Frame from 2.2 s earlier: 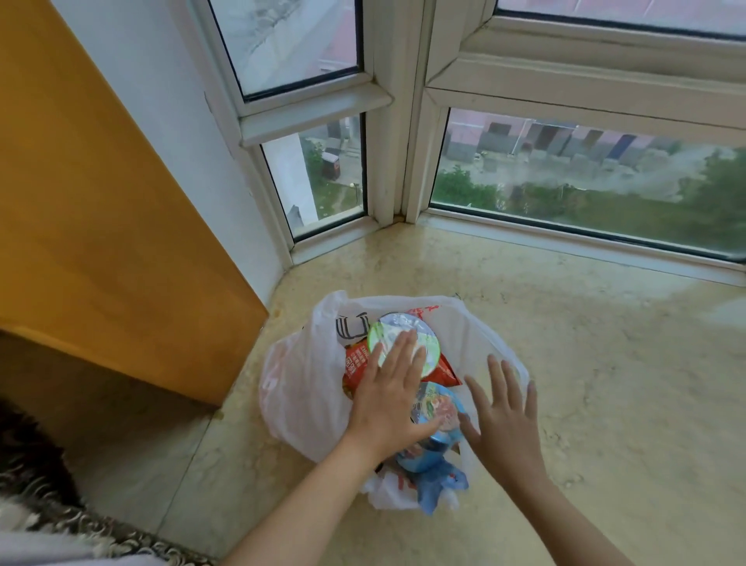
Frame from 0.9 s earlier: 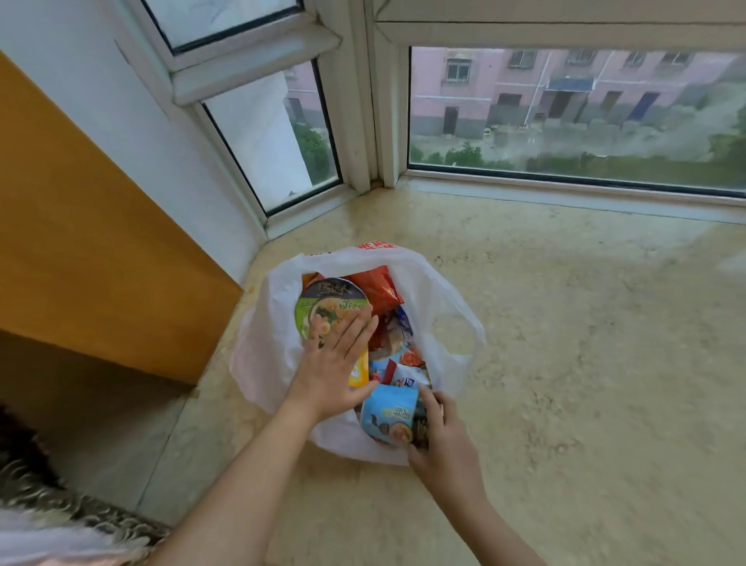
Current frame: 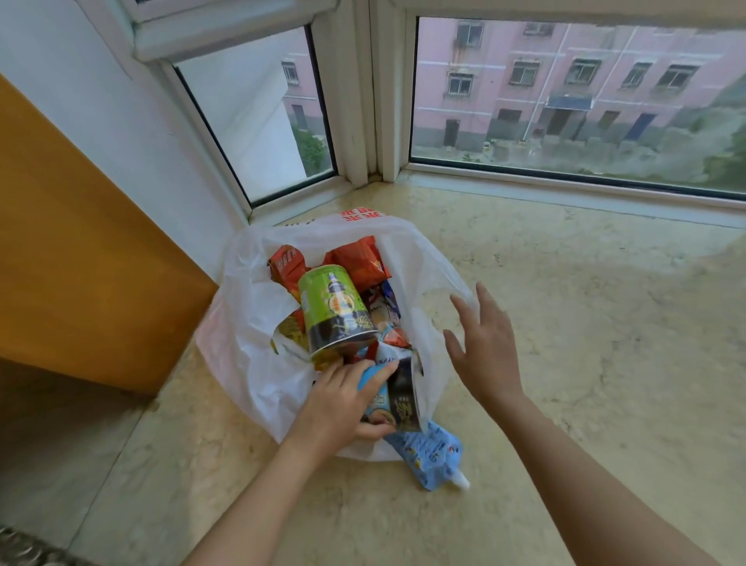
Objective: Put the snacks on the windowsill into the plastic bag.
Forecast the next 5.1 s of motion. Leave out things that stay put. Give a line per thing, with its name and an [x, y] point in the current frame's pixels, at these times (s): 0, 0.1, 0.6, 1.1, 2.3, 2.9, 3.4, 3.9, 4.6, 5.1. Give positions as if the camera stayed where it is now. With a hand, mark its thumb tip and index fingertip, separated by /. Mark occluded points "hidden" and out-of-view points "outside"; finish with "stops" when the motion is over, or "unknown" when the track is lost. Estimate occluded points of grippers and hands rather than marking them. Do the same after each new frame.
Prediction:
white plastic shopping bag: [326, 333] [326, 333] [331, 343] [363, 323] [353, 360] [353, 360] [353, 360] [307, 378] [254, 385] [160, 430]
blue and black noodle cup: [388, 394] [390, 390] [392, 391] [392, 324] [358, 469] stops
blue spouted drink pouch: [429, 454] [429, 454] [429, 454] [429, 454] [408, 474] [359, 307] [386, 300] [362, 298] stops
left hand: [391, 429]/[392, 361] [384, 415]/[393, 358] [404, 410]/[410, 366] [400, 356]/[430, 341] [363, 445]/[378, 436] [340, 275]/[325, 284] [400, 313]/[357, 270] [308, 409]/[305, 350] [263, 370]/[275, 344] [233, 308]/[275, 287]
right hand: [449, 334]/[459, 299] [444, 340]/[449, 304] [451, 302]/[441, 295] [492, 157]/[483, 154] [481, 291]/[476, 244] [460, 312]/[445, 248] [468, 351]/[431, 283] [487, 392]/[510, 318] [436, 358]/[439, 352] [457, 278]/[439, 285]

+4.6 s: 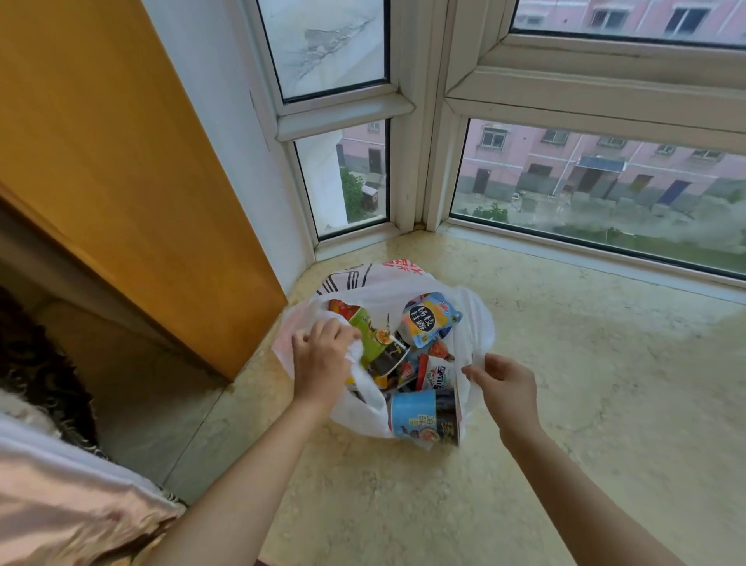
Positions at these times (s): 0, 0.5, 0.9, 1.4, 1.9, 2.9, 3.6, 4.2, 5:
white plastic shopping bag: [385, 350] [382, 348] [380, 335] [427, 333] [466, 374] outside outside outside outside
left hand: [339, 364]/[352, 345] [343, 314]/[369, 304] [323, 228]/[359, 228] [396, 122]/[438, 131] [529, 181]/[569, 212] outside outside outside outside
right hand: [468, 369]/[470, 365] [489, 311]/[478, 314] [490, 244]/[481, 238] [589, 170]/[566, 179] [704, 251]/[661, 279] outside outside outside outside

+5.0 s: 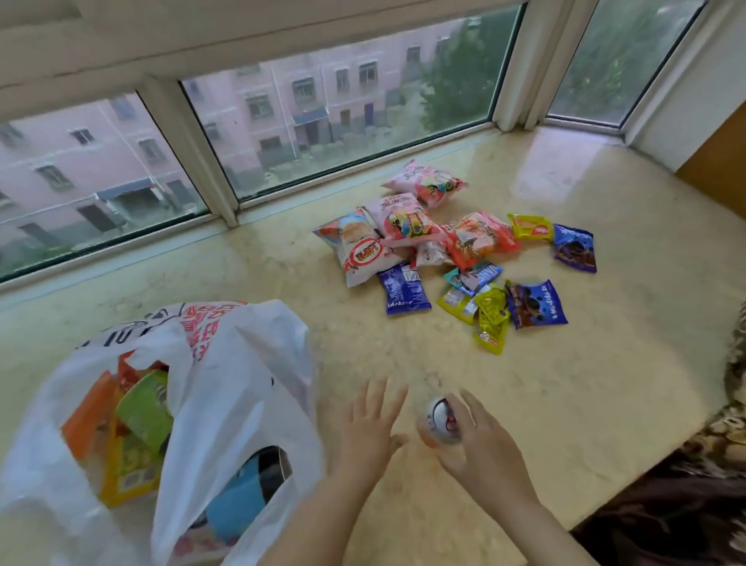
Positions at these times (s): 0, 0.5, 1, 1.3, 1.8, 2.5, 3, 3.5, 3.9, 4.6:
red and silver drink can: [441, 421] [437, 417] [436, 377] [432, 356] [431, 359] [391, 388] [195, 491] [118, 499] [100, 438] hidden
dark blue snack packet: [403, 288] [403, 288] [403, 288] [406, 286] [409, 291] [325, 332] [81, 459] [87, 439] hidden hidden
left hand: [418, 467]/[395, 380] [408, 438]/[397, 380] [401, 365]/[387, 350] [411, 298]/[385, 284] [421, 289]/[396, 286] [339, 335]/[302, 298] [93, 457]/[67, 416] [88, 447]/[71, 375] [98, 410]/[96, 360] [120, 402]/[136, 351]
right hand: [432, 455]/[444, 401] [419, 434]/[428, 391] [416, 387]/[433, 354] [414, 369]/[428, 331] [415, 375]/[432, 329] [369, 405]/[389, 347] [162, 532]/[184, 431] [107, 534]/[45, 512] [83, 457]/[59, 433] [245, 409]/[204, 391]

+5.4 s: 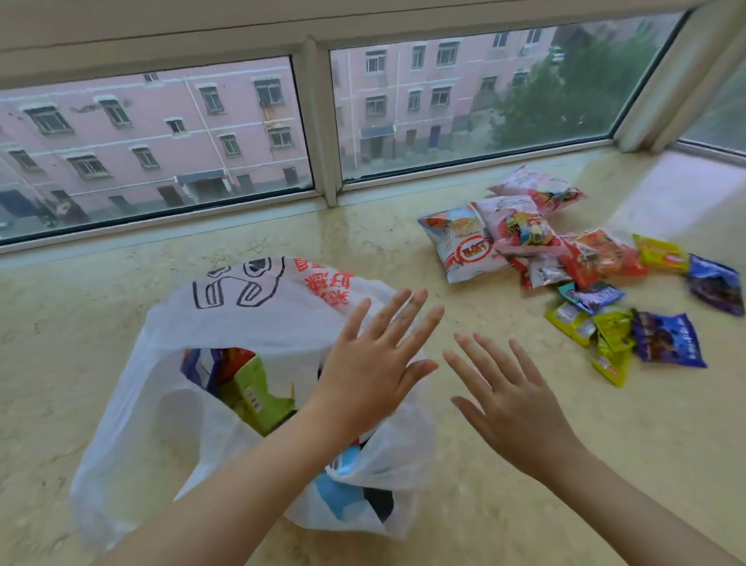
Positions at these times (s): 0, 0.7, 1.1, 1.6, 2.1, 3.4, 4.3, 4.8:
teal and blue WANS packet bunched with a yellow packet: [590, 296] [590, 296] [590, 296] [576, 307] [571, 323] [550, 343] [337, 428] [222, 437]
small yellow snack packet: [614, 329] [614, 329] [614, 329] [614, 329] [610, 347] [603, 349] [468, 369] [320, 426]
left hand: [431, 356]/[430, 308] [557, 351]/[541, 319] [593, 339]/[597, 291] [542, 336]/[565, 317] [586, 320]/[573, 288] [557, 341]/[548, 335] [349, 394]/[338, 362] [254, 401]/[241, 347]
right hand: [457, 392]/[454, 349] [603, 382]/[608, 355] [592, 380]/[613, 342] [592, 380]/[594, 353] [607, 356]/[634, 352] [611, 353]/[615, 357] [482, 376]/[491, 335] [335, 427]/[332, 397]

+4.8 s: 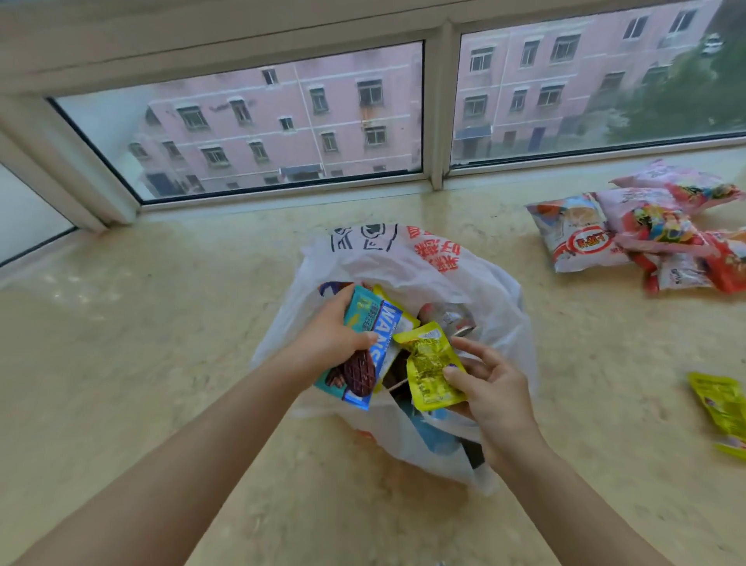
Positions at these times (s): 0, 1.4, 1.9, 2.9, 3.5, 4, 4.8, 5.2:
white plastic shopping bag: [402, 350] [406, 349] [395, 324] stops
teal and blue WANS packet bunched with a yellow packet: [362, 345] [330, 285] stops
small yellow snack packet: [431, 366] [425, 289] stops
small yellow snack packet: [723, 411] [723, 411] [723, 411] [723, 411] outside [736, 355] [678, 340] [564, 276]
blue cocoa cookie packet: outside outside outside outside outside outside [743, 381] [664, 321]
left hand: [377, 333]/[369, 288] [408, 311]/[427, 278] [442, 279]/[473, 237] [721, 345]/[714, 311] outside/[729, 339] outside/[736, 340] [687, 359]/[678, 312] [574, 301]/[563, 241]
right hand: [445, 371]/[447, 342] [460, 286]/[493, 243] [500, 344]/[509, 278] [725, 441]/outside [743, 400]/outside outside outside [682, 331]/[711, 286]

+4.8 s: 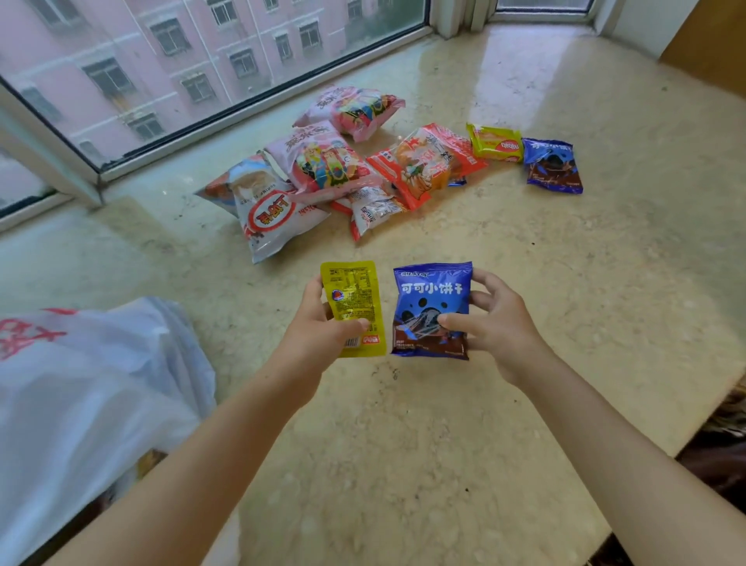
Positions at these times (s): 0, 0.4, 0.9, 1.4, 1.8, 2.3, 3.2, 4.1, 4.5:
small yellow snack packet: [353, 308] [16, 386] outside outside outside hidden hidden hidden hidden
blue cocoa cookie packet: [431, 310] [259, 342] outside outside outside hidden hidden hidden hidden
pink puffy snack bag: [323, 163] [323, 163] [323, 163] [323, 163] [323, 163] [323, 163] [323, 163] [304, 150] [267, 177]
left hand: [370, 324]/[348, 272] [47, 423]/[38, 305] outside outside outside outside [295, 233]/[251, 196] [287, 218]/[262, 169] [211, 229]/[184, 174]
right hand: [436, 321]/[456, 273] [257, 361]/[284, 272] outside outside outside [28, 477]/[8, 418] [382, 257]/[386, 213] [290, 174]/[309, 119] [250, 207]/[267, 132]

